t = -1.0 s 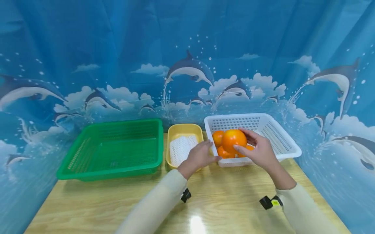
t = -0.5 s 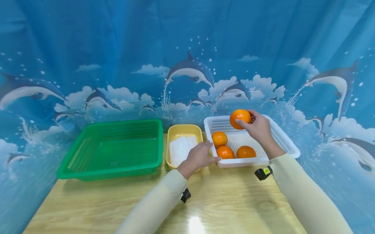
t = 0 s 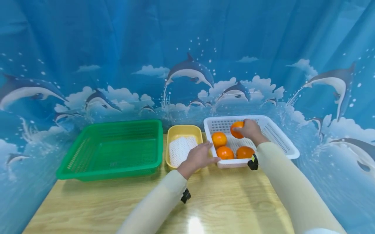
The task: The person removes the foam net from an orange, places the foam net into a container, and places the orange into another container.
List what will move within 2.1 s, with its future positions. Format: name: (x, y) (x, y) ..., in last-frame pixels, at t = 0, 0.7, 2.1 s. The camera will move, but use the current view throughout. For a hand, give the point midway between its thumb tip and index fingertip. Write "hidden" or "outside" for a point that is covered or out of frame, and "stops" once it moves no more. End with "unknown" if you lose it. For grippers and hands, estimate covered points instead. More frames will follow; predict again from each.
orange: (238, 129) (236, 141) hidden
right hand: (238, 126) (235, 140) unknown

